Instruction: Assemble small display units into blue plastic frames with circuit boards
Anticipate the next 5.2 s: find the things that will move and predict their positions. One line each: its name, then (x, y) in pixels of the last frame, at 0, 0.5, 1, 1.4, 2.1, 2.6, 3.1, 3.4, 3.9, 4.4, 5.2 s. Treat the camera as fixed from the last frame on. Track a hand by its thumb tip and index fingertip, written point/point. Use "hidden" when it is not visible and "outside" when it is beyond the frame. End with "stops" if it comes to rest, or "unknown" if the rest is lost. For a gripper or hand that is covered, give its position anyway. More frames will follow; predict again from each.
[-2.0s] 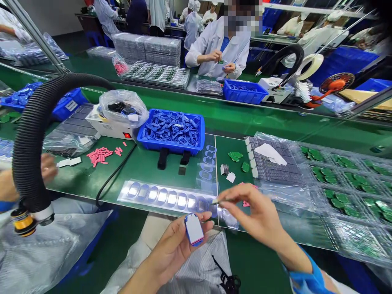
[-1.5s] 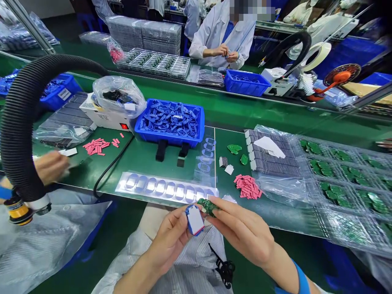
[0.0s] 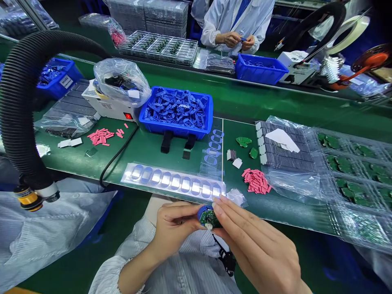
blue plastic frame with white backlight and pink strip: (205, 213) (218, 212) (224, 219) (227, 214) (242, 212) (243, 125) (252, 98) (266, 93) stops
green circuit board: (209, 219) (216, 219) (219, 226) (219, 223) (220, 224) (236, 132) (253, 106) hidden hidden hidden hidden
dark glass display panel: (186, 154) (186, 154) (186, 154) (186, 154) (186, 154) (186, 154) (186, 154) (186, 154) (190, 158) (209, 217) (218, 232)
left hand: (208, 224)/(205, 206) (213, 220)/(216, 207) (218, 228)/(223, 213) (210, 217)/(222, 211) (222, 237)/(224, 211) (174, 175)/(175, 165) (170, 171)/(173, 168) (171, 170)/(173, 168) (169, 172)/(173, 172) (211, 226)/(221, 223) (226, 248)/(233, 219)
right hand: (221, 228)/(214, 208) (223, 225)/(221, 207) (224, 222)/(223, 221) (228, 222)/(225, 218) (231, 235)/(227, 213) (236, 136)/(238, 133) (246, 107)/(251, 102) (206, 143)/(207, 140) (184, 159)/(187, 157) (205, 221)/(204, 216) (235, 220)/(230, 228)

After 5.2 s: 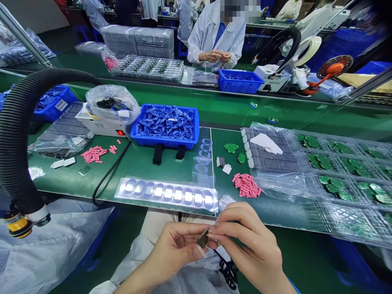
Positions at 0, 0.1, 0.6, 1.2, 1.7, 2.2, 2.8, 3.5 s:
dark glass display panel: (203, 239) (203, 239) (207, 236) (201, 218) (204, 231) (208, 238) (212, 239) (218, 235)
left hand: (206, 253)/(215, 225) (206, 253)/(214, 223) (214, 251)/(217, 225) (199, 214)/(208, 210) (197, 234)/(216, 225) (208, 252)/(217, 228) (218, 256)/(221, 220) (226, 248)/(225, 226)
right hand: (218, 226)/(212, 235) (218, 226)/(213, 235) (220, 224)/(216, 231) (234, 204)/(236, 202) (206, 232)/(201, 222) (221, 230)/(222, 237) (224, 226)/(221, 233) (230, 226)/(228, 233)

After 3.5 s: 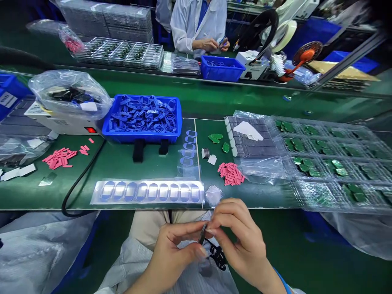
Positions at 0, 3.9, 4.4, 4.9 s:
dark glass display panel: (203, 234) (165, 209) (135, 213) (130, 212)
dark glass display panel: hidden (220, 172) (189, 171) (160, 170)
left hand: (210, 248)/(210, 224) (157, 209)/(162, 201) (130, 212)/(140, 203) (122, 212)/(142, 201)
right hand: (215, 222)/(213, 231) (222, 161)/(212, 160) (156, 177)/(145, 169) (161, 175)/(150, 163)

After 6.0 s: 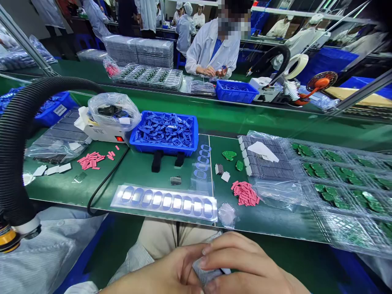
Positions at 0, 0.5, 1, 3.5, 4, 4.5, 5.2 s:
dark glass display panel: hidden (232, 199) (231, 196) (214, 256) (208, 260) (211, 244) (194, 226)
blue plastic frame: hidden hidden hidden (214, 256) (208, 260) (211, 244) (194, 226)
left hand: (203, 293)/(223, 264) (209, 245)/(213, 237) (176, 140)/(178, 140) unknown

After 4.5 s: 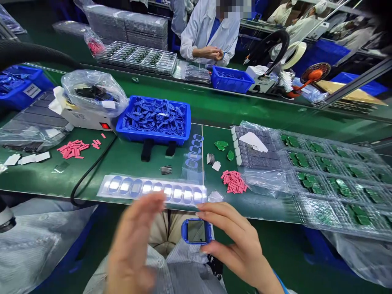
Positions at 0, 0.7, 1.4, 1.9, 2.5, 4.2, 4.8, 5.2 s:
dark glass display panel: (196, 231) (181, 214) (190, 227) (195, 248) (193, 247) (157, 245) outside (18, 277)
blue plastic frame: (196, 231) (181, 214) (190, 228) (196, 249) (193, 248) (157, 246) outside (19, 279)
white backlight plate: (216, 166) (215, 165) (207, 213) hidden hidden (177, 230) (85, 259) (23, 244)
left hand: (145, 251)/(151, 199) (171, 209)/(183, 197) (181, 220)/(198, 216) (186, 244)/(200, 234) (184, 241)/(201, 237) (149, 231)/(168, 235) outside unknown
right hand: (203, 250)/(197, 216) (218, 166)/(219, 161) (211, 217)/(206, 199) (201, 234)/(191, 222) (205, 231)/(189, 223) (205, 228)/(198, 231) (78, 265)/(74, 251) (19, 244)/(8, 250)

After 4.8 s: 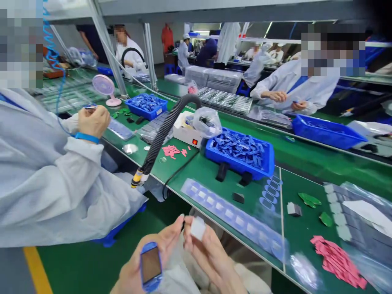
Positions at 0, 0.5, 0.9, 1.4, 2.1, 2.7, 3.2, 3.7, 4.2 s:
dark glass display panel: (151, 264) (139, 216) (135, 201) (109, 218) (225, 246) (292, 266) (285, 256) hidden hidden
blue plastic frame: (151, 266) (139, 217) (135, 201) (109, 218) (225, 246) (292, 267) (285, 256) (282, 259) (275, 260)
white backlight plate: (198, 229) (132, 196) (150, 194) (132, 197) (267, 256) (314, 265) (347, 281) (285, 265) (275, 259)
right hand: (199, 230)/(185, 218) (132, 194)/(126, 194) (149, 195)/(145, 193) (133, 196)/(127, 197) (283, 266)/(254, 240) (334, 269)/(294, 254) outside/(332, 274) (287, 282)/(284, 269) (324, 248)/(321, 246)

